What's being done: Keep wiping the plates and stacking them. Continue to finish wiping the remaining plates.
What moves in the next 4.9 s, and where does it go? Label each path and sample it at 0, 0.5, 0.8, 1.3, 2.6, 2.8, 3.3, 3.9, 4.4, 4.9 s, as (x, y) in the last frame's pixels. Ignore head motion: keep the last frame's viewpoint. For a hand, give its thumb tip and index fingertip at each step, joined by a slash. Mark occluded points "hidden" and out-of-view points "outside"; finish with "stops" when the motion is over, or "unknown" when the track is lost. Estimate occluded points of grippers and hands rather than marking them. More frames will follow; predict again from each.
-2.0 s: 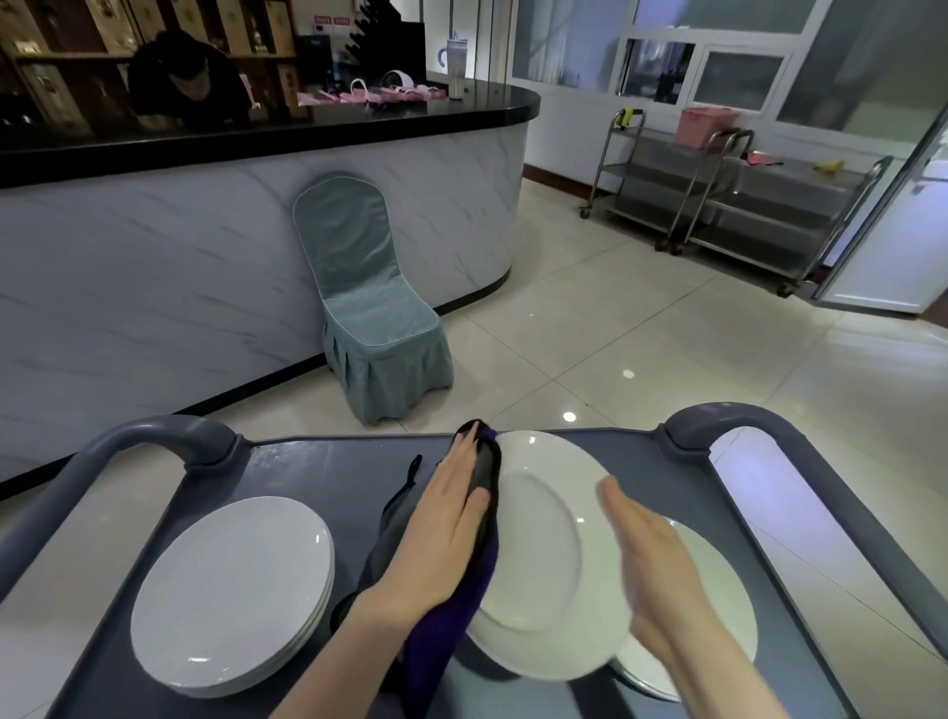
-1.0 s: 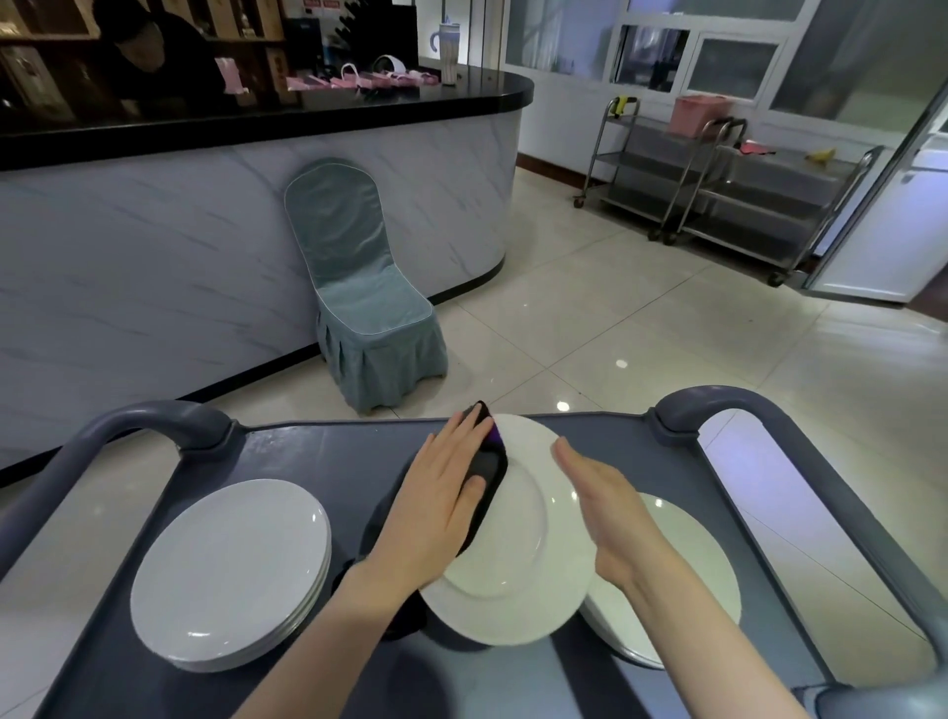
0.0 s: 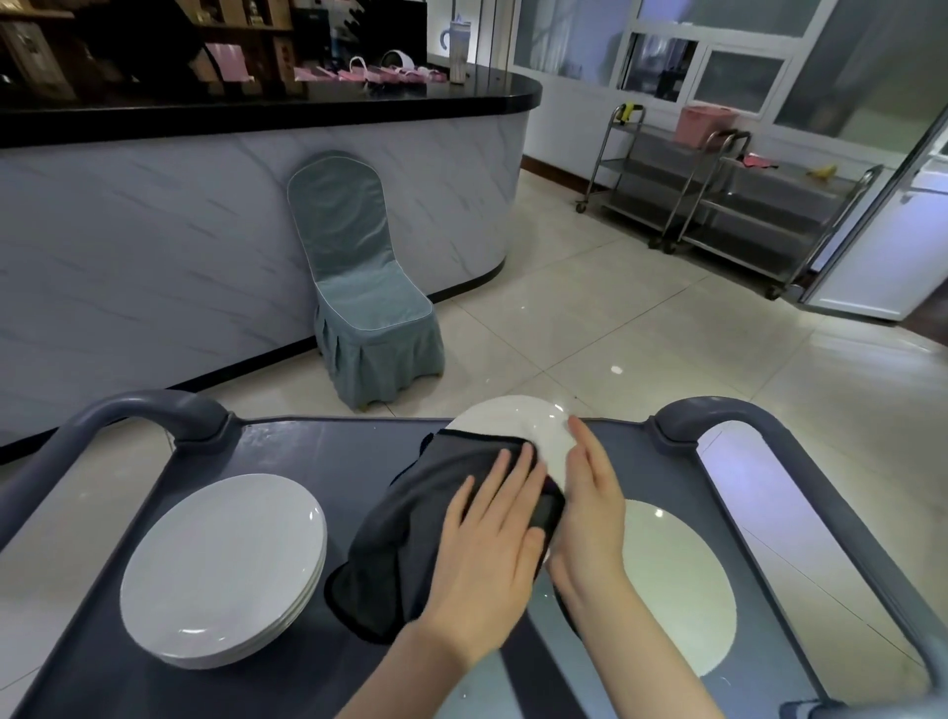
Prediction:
white plate: (507, 486) (507, 494) (500, 521) (517, 512) (510, 502) (425, 489) (327, 517) (247, 542) (236, 561) (243, 565)
purple and gray cloth: (430, 526) (430, 523) (423, 536) (428, 539) (409, 568) (408, 555) stops
left hand: (525, 519)/(536, 458) (535, 554)/(547, 476) (506, 473)/(508, 416) (511, 504)/(521, 450) (441, 488)/(441, 461) (397, 444)/(402, 442) (233, 532)/(234, 494) (139, 559)/(141, 522) (122, 581)/(122, 543) (132, 615)/(119, 576)
right hand: (575, 452)/(566, 419) (566, 455)/(556, 420) (562, 467)/(555, 435) (580, 462)/(574, 427) (530, 460)/(527, 417) (437, 526)/(416, 462) (336, 531)/(332, 488) (312, 537)/(312, 498) (303, 551)/(305, 508) (302, 551)/(320, 500)

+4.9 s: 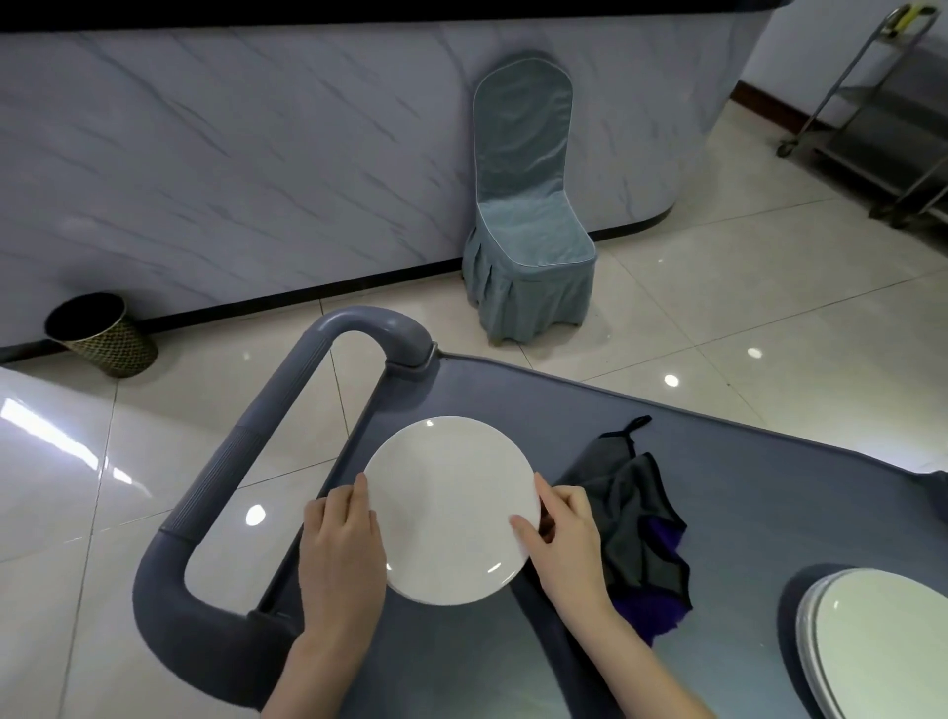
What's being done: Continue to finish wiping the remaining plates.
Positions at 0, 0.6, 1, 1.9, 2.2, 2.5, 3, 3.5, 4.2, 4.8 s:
white plate: (450, 510) (429, 502) stops
white plate: (893, 657) (893, 657) (893, 657) (869, 669) (784, 625) (745, 603) (748, 605) (757, 614) (750, 586) (793, 574)
purple and gray cloth: (625, 537) (625, 537) (625, 537) (625, 537) (625, 537) (607, 552) (632, 584) (633, 575) (722, 607) (697, 592)
left hand: (364, 533)/(355, 493) (623, 562)/(624, 541) (878, 689)/(819, 623) (822, 672)/(868, 640) (720, 605)/(739, 584) (589, 562)/(573, 509) (615, 551)/(643, 526) (610, 543)/(599, 538) (787, 678)/(804, 640) (742, 632)/(744, 579)
right hand: (518, 520)/(536, 471) (739, 596)/(735, 567) outside outside (908, 659)/(909, 612) (855, 634)/(848, 584) (856, 631)/(848, 582) (874, 645)/(868, 593) (857, 619)/(873, 573) (922, 629)/(939, 570)

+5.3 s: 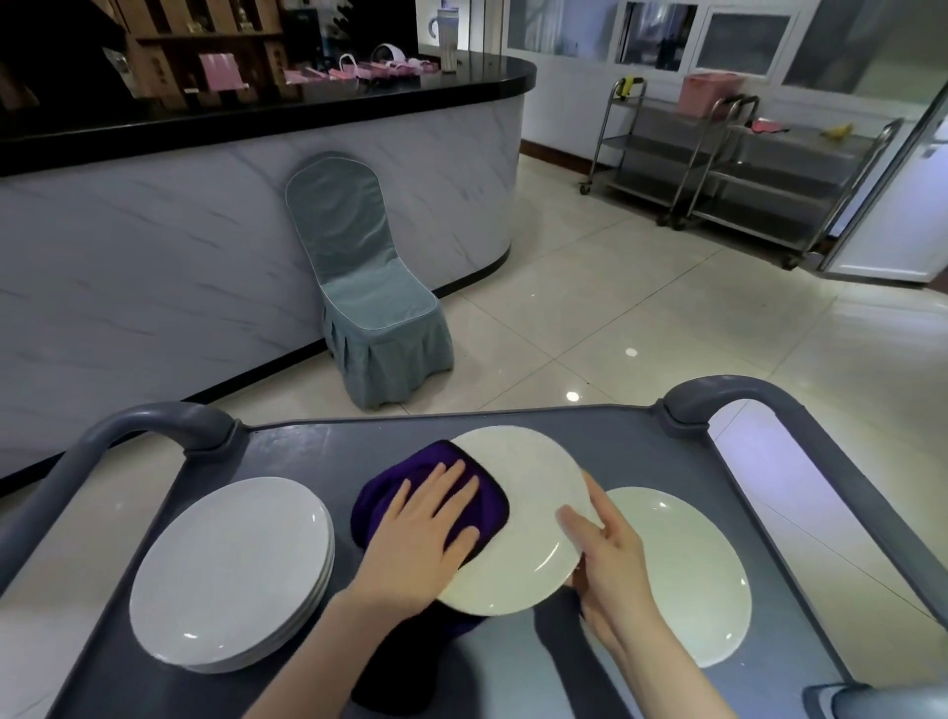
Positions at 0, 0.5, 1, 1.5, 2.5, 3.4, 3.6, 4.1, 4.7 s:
white plate: (501, 520) (483, 530) (508, 508) (495, 561) (516, 512) (488, 521) (494, 559) (485, 557) (489, 573)
purple and gray cloth: (427, 534) (434, 530) (447, 558) (454, 497) (419, 540) (427, 476) (454, 490) (436, 504) (433, 525)
left hand: (470, 529)/(477, 472) (503, 535)/(509, 477) (501, 616)/(530, 558) (502, 480)/(500, 447) (429, 485)/(437, 484) (442, 456)/(446, 457) (472, 476)/(476, 479) (467, 474)/(467, 477) (471, 485)/(474, 491)
right hand: (558, 513)/(558, 468) (539, 521)/(536, 481) (563, 509)/(562, 466) (542, 506)/(510, 451) (580, 476)/(556, 429) (543, 468)/(538, 424) (517, 468)/(509, 472) (513, 468)/(502, 473) (502, 477)/(497, 484)

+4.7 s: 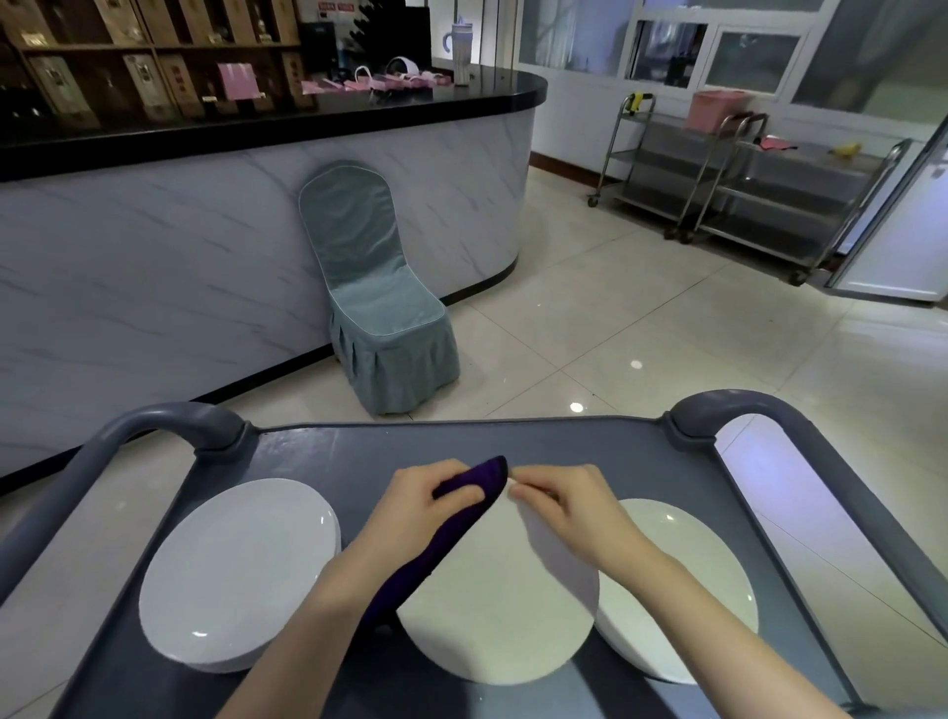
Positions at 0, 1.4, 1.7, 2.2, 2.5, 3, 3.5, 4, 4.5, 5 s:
white plate: (496, 580) (496, 558) (499, 530) (514, 476) (491, 471) (510, 539) (485, 506) (493, 506) (468, 500) (483, 492)
purple and gray cloth: (441, 531) (437, 521) (410, 543) (426, 561) (414, 547) (432, 495) (398, 497) (406, 543) (388, 558) (449, 547)
left hand: (480, 492)/(483, 498) (467, 479)/(474, 482) (425, 483)/(437, 488) (438, 506)/(444, 501) (412, 476)/(430, 477) (448, 474)/(458, 473) (413, 462)/(426, 459) (423, 510)/(434, 503) (385, 487)/(398, 510) (457, 449)/(462, 443)
right hand: (511, 484)/(505, 491) (521, 481)/(511, 479) (553, 472)/(534, 462) (587, 453)/(573, 446) (558, 497)/(560, 479) (518, 450)/(520, 463) (535, 473)/(531, 429) (554, 461)/(542, 452) (501, 596)/(485, 530) (501, 515)/(473, 514)

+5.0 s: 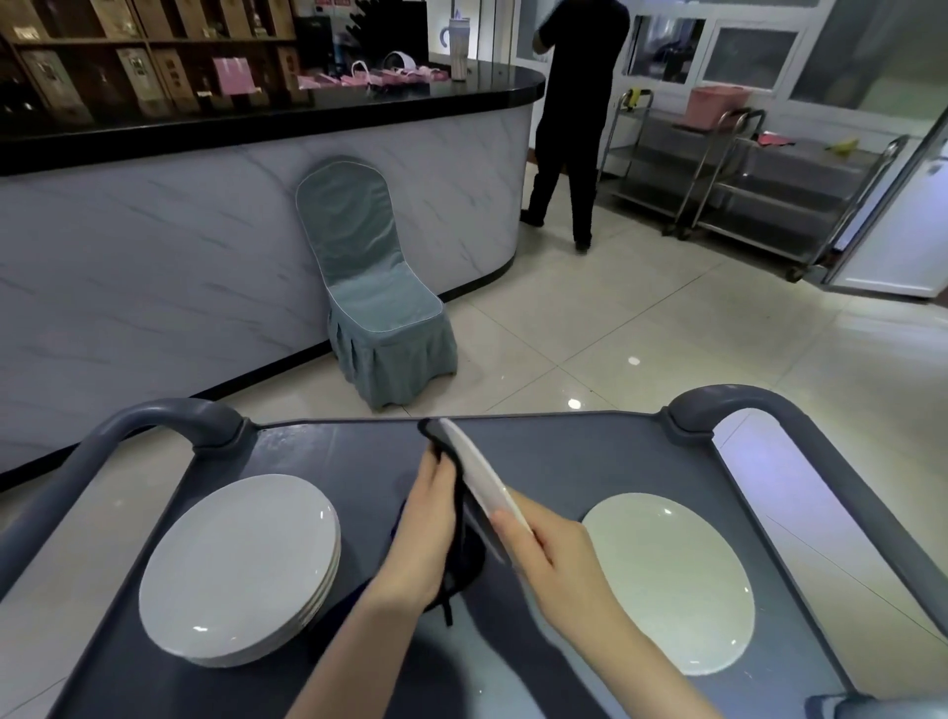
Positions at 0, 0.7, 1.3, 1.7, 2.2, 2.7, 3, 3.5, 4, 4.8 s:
white plate: (483, 486) (508, 496) (499, 525) (540, 533) (542, 518) (527, 461) (517, 449) (501, 474) (490, 527) (524, 504)
purple and gray cloth: (449, 541) (448, 511) (441, 514) (426, 515) (417, 523) (422, 542) (429, 538) (421, 550) (411, 552) (422, 561)
left hand: (457, 443)/(461, 438) (523, 510)/(529, 438) (527, 500)/(535, 433) (477, 515)/(485, 451) (463, 519)/(465, 455) (481, 549)/(471, 482) (492, 556)/(497, 484) (502, 525)/(509, 457) (494, 498)/(496, 438) (523, 562)/(521, 495)
right hand: (500, 509)/(473, 508) (548, 447)/(511, 455) (546, 458)/(513, 454) (599, 453)/(560, 462) (601, 439)/(566, 450) (600, 415)/(571, 420) (589, 417)/(557, 417) (540, 458)/(509, 459) (520, 490)/(483, 493) (573, 459)/(542, 483)

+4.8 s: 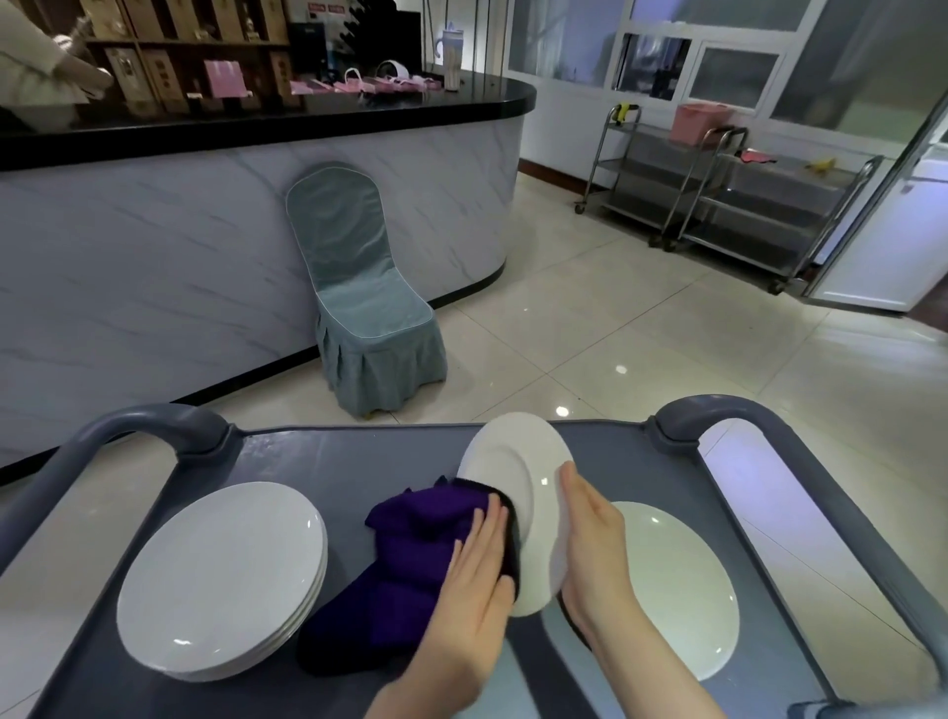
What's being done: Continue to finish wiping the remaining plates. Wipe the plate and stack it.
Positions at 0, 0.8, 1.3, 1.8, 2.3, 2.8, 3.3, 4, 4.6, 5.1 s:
white plate: (514, 513) (516, 514) (482, 466) (310, 535) (234, 565) stops
white plate: (656, 590) (656, 590) (656, 590) (656, 590) (656, 590) (656, 590) (656, 590) (656, 590) (629, 591) (576, 561)
left hand: (512, 572)/(511, 504) (481, 526)/(476, 472) (412, 476)/(423, 459) (245, 540)/(224, 492) (145, 581)/(138, 538) (128, 596)/(130, 556) (142, 578)/(143, 542) (582, 603)/(574, 571) (597, 623)/(588, 560) (531, 585)/(523, 530)
right hand: (562, 468)/(531, 492) (561, 465)/(534, 493) (496, 459)/(480, 484) (277, 571)/(280, 526) (296, 566)/(309, 510) (302, 563)/(309, 516) (310, 559)/(317, 517) (674, 663)/(689, 607) (705, 637)/(697, 578) (655, 585)/(656, 539)

